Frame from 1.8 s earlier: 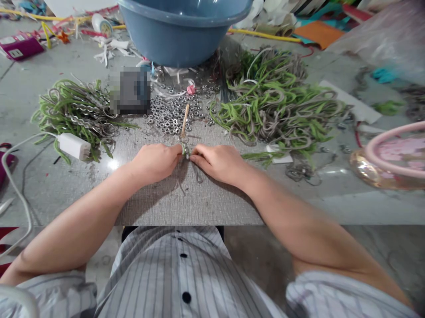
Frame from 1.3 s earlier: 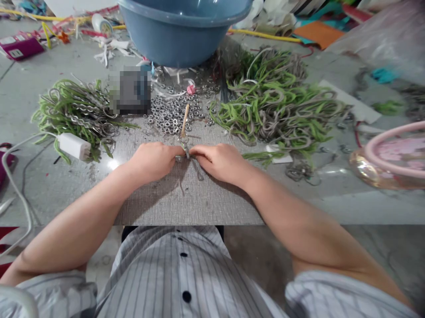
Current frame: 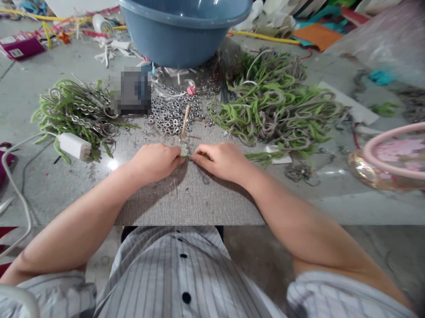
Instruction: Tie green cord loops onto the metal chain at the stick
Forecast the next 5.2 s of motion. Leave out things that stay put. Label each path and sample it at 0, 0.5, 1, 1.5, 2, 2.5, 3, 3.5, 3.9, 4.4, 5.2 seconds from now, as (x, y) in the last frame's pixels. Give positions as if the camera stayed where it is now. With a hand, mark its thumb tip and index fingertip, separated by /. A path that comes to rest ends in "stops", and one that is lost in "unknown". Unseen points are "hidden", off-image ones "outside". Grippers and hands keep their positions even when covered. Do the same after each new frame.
left hand: (181, 159)/(173, 162) (168, 158)/(181, 157) (173, 152)/(175, 155) (165, 144)/(171, 147) (171, 149)/(178, 151) (174, 153)/(177, 154) (174, 155)/(178, 155) (174, 154)/(180, 157) (173, 156)/(179, 157) (175, 158)/(179, 157) (179, 150)/(180, 153)
right hand: (192, 158)/(196, 162) (200, 157)/(187, 155) (196, 146)/(193, 148) (196, 137)/(188, 129) (204, 138)/(198, 135) (188, 166)/(180, 150) (194, 151)/(189, 152) (190, 158)/(188, 158) (197, 155)/(196, 159) (189, 170)/(192, 167) (208, 153)/(211, 156)

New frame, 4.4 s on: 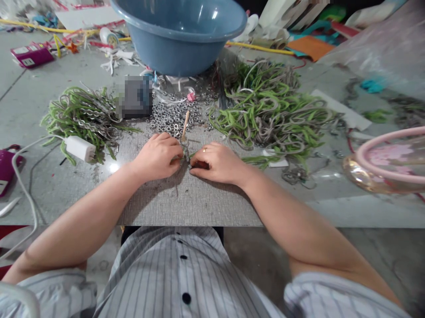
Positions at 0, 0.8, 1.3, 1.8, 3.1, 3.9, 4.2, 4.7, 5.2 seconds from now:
green and grey cord with metal chain: (187, 158) (192, 155) (196, 154) (194, 154) (192, 152) (191, 157) stops
left hand: (176, 160)/(179, 160) (180, 153)/(180, 155) (198, 169)/(190, 160) (187, 159)/(187, 161) (190, 151)/(187, 158) (183, 166)/(182, 170) stops
right hand: (189, 172)/(192, 169) (208, 156)/(210, 158) (197, 144)/(203, 144) (201, 150)/(193, 140) (194, 154)/(188, 157) (195, 166)/(195, 169) (197, 161)/(197, 166) (198, 167)/(197, 169) (194, 165)/(192, 167)

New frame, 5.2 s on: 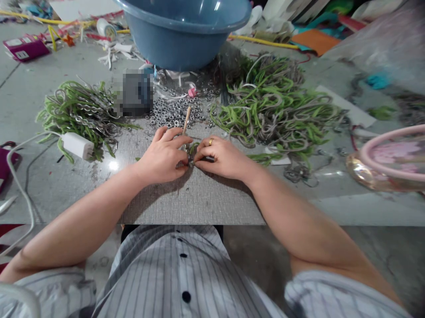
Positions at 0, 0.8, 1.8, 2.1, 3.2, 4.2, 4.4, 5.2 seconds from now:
green and grey cord with metal chain: (192, 155) (191, 156) (183, 159) (183, 159) (173, 159) (183, 153) (185, 155) (193, 157)
left hand: (184, 164)/(181, 167) (186, 164)/(186, 166) (163, 156)/(159, 160) (159, 155)/(155, 160) (146, 159)/(148, 166) (181, 146)/(179, 148) (178, 140)/(179, 131) (188, 154)/(189, 156)
right hand: (195, 163)/(193, 165) (190, 170)/(189, 162) (190, 168)/(192, 165) (190, 168)/(191, 164) (182, 183)/(172, 173) (185, 160)/(182, 160) (190, 154)/(187, 156) (193, 151)/(196, 159)

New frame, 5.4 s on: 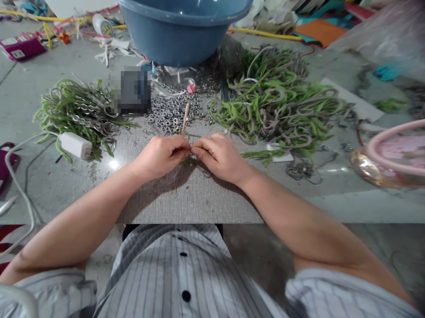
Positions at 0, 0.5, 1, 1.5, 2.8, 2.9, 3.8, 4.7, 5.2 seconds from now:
left hand: (185, 151)/(187, 156) (184, 154)/(187, 159) (182, 161)/(185, 165) (183, 161)/(185, 166) (186, 163)/(188, 163) stops
right hand: (191, 149)/(193, 157) (191, 155)/(196, 160) (190, 169)/(192, 164) (187, 168)/(191, 163) (197, 163)/(198, 166) (199, 161)/(200, 164) (210, 146)/(205, 143) (195, 155)/(195, 157) (195, 163)/(189, 164)

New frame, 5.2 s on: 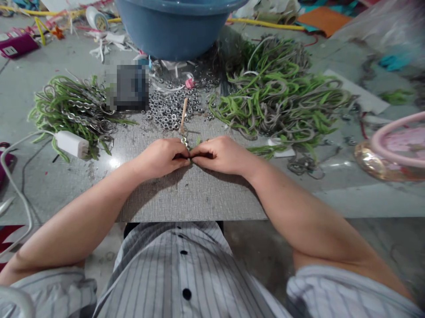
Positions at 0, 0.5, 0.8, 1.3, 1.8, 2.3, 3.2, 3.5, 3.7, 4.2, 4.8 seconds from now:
left hand: (185, 161)/(187, 161) (184, 161)/(186, 162) (184, 160)/(187, 162) (185, 160)/(186, 160) (189, 161)/(187, 157) (193, 162)/(189, 151) (198, 175)/(188, 155) (193, 153)/(185, 155) (182, 144)/(181, 152) (178, 151)/(184, 155) (177, 152)/(185, 155)
right hand: (194, 160)/(188, 161) (196, 164)/(191, 167) (194, 160)/(195, 164) (194, 160)/(192, 152) (192, 166)/(190, 150) (199, 164)/(189, 151) (202, 138)/(200, 141) (196, 147)/(191, 147) (187, 164)/(182, 163) (183, 164)/(184, 167) (178, 178)/(179, 181)

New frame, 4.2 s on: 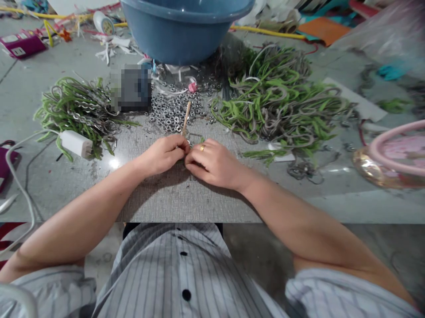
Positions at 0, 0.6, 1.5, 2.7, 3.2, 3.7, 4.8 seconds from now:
green and grey cord with metal chain: (190, 148) (193, 147) (193, 154) (196, 155) (194, 154) stops
left hand: (181, 153)/(186, 156) (179, 154)/(187, 157) (187, 152)/(187, 156) (189, 166)/(190, 165) (183, 165)/(189, 166) stops
right hand: (185, 165)/(186, 168) (180, 179)/(181, 183) (193, 152)/(194, 152) (198, 170)/(198, 168) (197, 166)/(196, 163) (194, 168)/(192, 171) (197, 170)/(196, 175)

